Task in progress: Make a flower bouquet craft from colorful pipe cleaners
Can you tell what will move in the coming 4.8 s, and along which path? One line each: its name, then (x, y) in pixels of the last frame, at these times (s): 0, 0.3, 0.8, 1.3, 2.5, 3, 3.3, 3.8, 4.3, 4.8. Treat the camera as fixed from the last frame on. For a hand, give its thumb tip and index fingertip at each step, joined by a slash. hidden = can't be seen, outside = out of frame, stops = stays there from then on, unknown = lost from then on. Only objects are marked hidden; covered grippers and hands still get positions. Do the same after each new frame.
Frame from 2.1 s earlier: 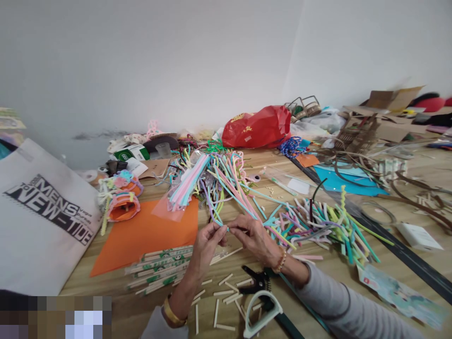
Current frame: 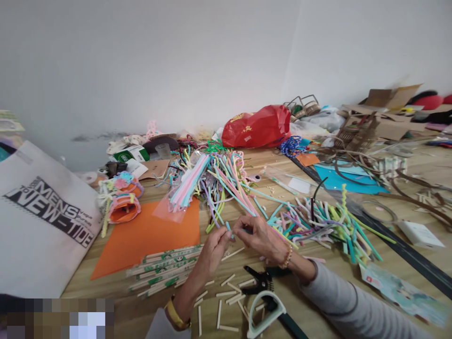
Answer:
light blue pipe cleaner: (229, 230) (228, 229) (226, 227) (228, 233) (239, 241) (237, 230) (235, 229) (239, 227) (238, 227) (233, 225)
short wooden stick: hidden hidden hidden hidden hidden (243, 222) (241, 219) (243, 218) (241, 217) (236, 215)
left hand: (233, 232)/(232, 245) (232, 233)/(229, 246) (229, 229)/(227, 243) (224, 225)/(227, 235) (241, 243)/(236, 241) (237, 226)/(232, 224) (233, 224)/(230, 222) (238, 224)/(234, 217) (236, 224)/(234, 225) (231, 222)/(228, 223)
right hand: (236, 232)/(236, 238) (234, 233)/(236, 238) (232, 237)/(234, 244) (226, 231)/(229, 235) (245, 245)/(245, 247) (243, 222)/(241, 225) (242, 224)/(239, 226) (240, 221)/(237, 225) (239, 220)/(240, 226) (237, 226)/(232, 229)

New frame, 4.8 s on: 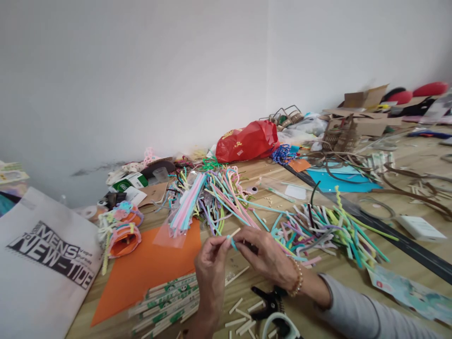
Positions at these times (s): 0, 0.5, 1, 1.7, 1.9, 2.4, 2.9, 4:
light blue pipe cleaner: (233, 244) (235, 246) (237, 248) (241, 261) (241, 258) (234, 245) (236, 246) (240, 254)
short wooden stick: (234, 234) (233, 243) (239, 248) (248, 256) (245, 249) (235, 235) (236, 240) (245, 253)
left hand: (230, 241)/(228, 243) (230, 245)/(234, 249) (235, 247)/(238, 251) (244, 262)/(243, 267) (241, 254)/(242, 260) (233, 240)/(234, 247) (234, 242)/(236, 246) (243, 259)/(238, 258)
right hand: (236, 245)/(232, 249) (241, 249)/(240, 253) (241, 242)/(240, 247) (243, 251)/(249, 258) (239, 245)/(245, 252) (239, 245)/(240, 255) (240, 249)/(244, 260) (244, 249)/(247, 257)

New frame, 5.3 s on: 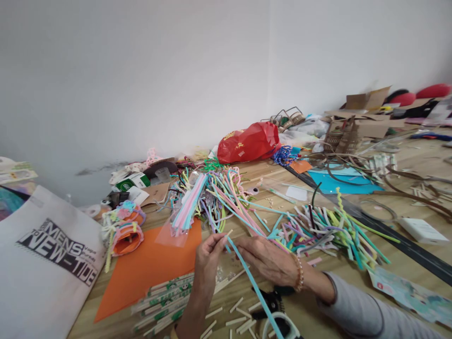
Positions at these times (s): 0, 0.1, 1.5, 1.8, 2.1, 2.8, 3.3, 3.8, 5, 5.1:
light blue pipe cleaner: (251, 278) (253, 277) (253, 218) (250, 215) (258, 220) (268, 267) (260, 219) (263, 211) (234, 241) (234, 240)
short wooden stick: (228, 234) (228, 235) (249, 251) (245, 248) (234, 236) (235, 240) (241, 248) (243, 241) (236, 236) (237, 236)
left hand: (228, 238)/(229, 237) (228, 238)/(229, 237) (242, 253)/(248, 257) (237, 254)/(246, 248) (232, 243)/(235, 239) (236, 243)/(239, 245) (242, 250)/(245, 253) (246, 243)/(246, 246) (235, 239)/(235, 244) (235, 238)/(237, 243)

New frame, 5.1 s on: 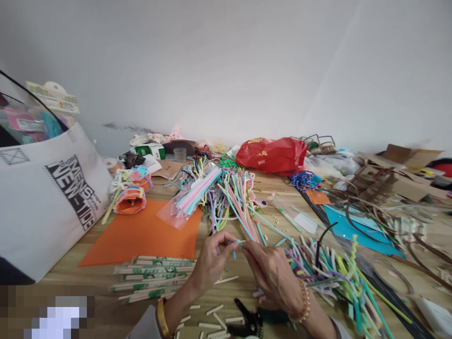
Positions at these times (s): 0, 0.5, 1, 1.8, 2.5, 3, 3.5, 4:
light blue pipe cleaner: (237, 245) (235, 249) (242, 254) (240, 249) (239, 250) (241, 251) (259, 275) (258, 276)
short wooden stick: (241, 242) (239, 250) (245, 254) (241, 247) (241, 249) (239, 248) (237, 248) (235, 250)
left hand: (239, 244)/(238, 249) (238, 253)/(244, 256) (245, 260)/(241, 260) (238, 249)/(243, 251) (241, 252)/(239, 256) (238, 250)/(243, 253) (239, 251)/(239, 254) (241, 254)/(238, 258)
right hand: (246, 251)/(244, 258) (247, 253)/(247, 260) (247, 254)/(247, 264) (244, 254)/(246, 268) (245, 254)/(249, 268) (243, 255)/(247, 268) (244, 258)/(244, 261) (245, 256)/(238, 256)

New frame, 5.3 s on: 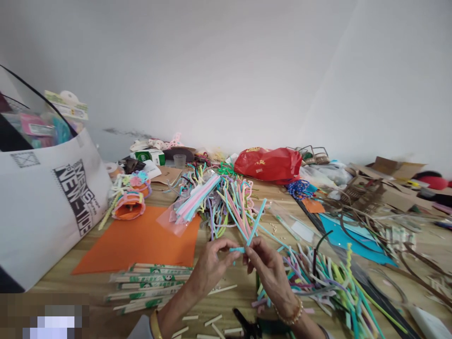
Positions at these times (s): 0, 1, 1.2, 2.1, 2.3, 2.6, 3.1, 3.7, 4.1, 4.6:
light blue pipe cleaner: (251, 235) (244, 237) (241, 251) (246, 273) (245, 274) (244, 277) (243, 278) (239, 254) (242, 254) (242, 253)
short wooden stick: (238, 250) (237, 246) (240, 251) (233, 251) (231, 251) (229, 252) hidden hidden hidden hidden
left hand: (241, 252)/(241, 254) (237, 246)/(236, 257) (240, 252)/(238, 263) (236, 251)/(235, 250) (234, 251)/(231, 250) (237, 261)/(233, 253) (237, 257)/(234, 254) (232, 251)/(228, 252) stops
right hand: (247, 249)/(246, 255) (253, 253)/(247, 247) (251, 255)/(241, 248) (239, 253)/(239, 264) (237, 255)/(237, 262) (236, 256)/(236, 263) (236, 258)/(235, 266) (264, 268)/(263, 267) outside outside

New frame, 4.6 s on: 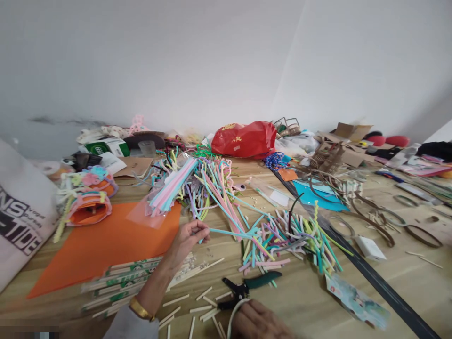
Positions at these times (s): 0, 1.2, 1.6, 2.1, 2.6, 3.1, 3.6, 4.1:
light blue pipe cleaner: (224, 232) (242, 240) (244, 246) (245, 254) (239, 254) (235, 249) (211, 226) (206, 224)
white-handled scissors: (234, 325) (247, 271) (248, 273) (248, 276) (247, 281) (247, 282) (248, 287) (269, 297)
left hand: (212, 230)/(209, 233) (229, 240)/(225, 244) (233, 247)/(229, 249) (236, 249)/(233, 255) (236, 251)/(235, 256) (235, 249)/(234, 254) (215, 226)/(210, 227) (211, 228)/(209, 223)
right hand: outside/(221, 328) (247, 257)/(234, 271) (247, 256)/(234, 274) (249, 258)/(238, 271) (249, 261)/(237, 276) (248, 263)/(240, 278) (248, 263)/(232, 276) (259, 283)/(251, 294)

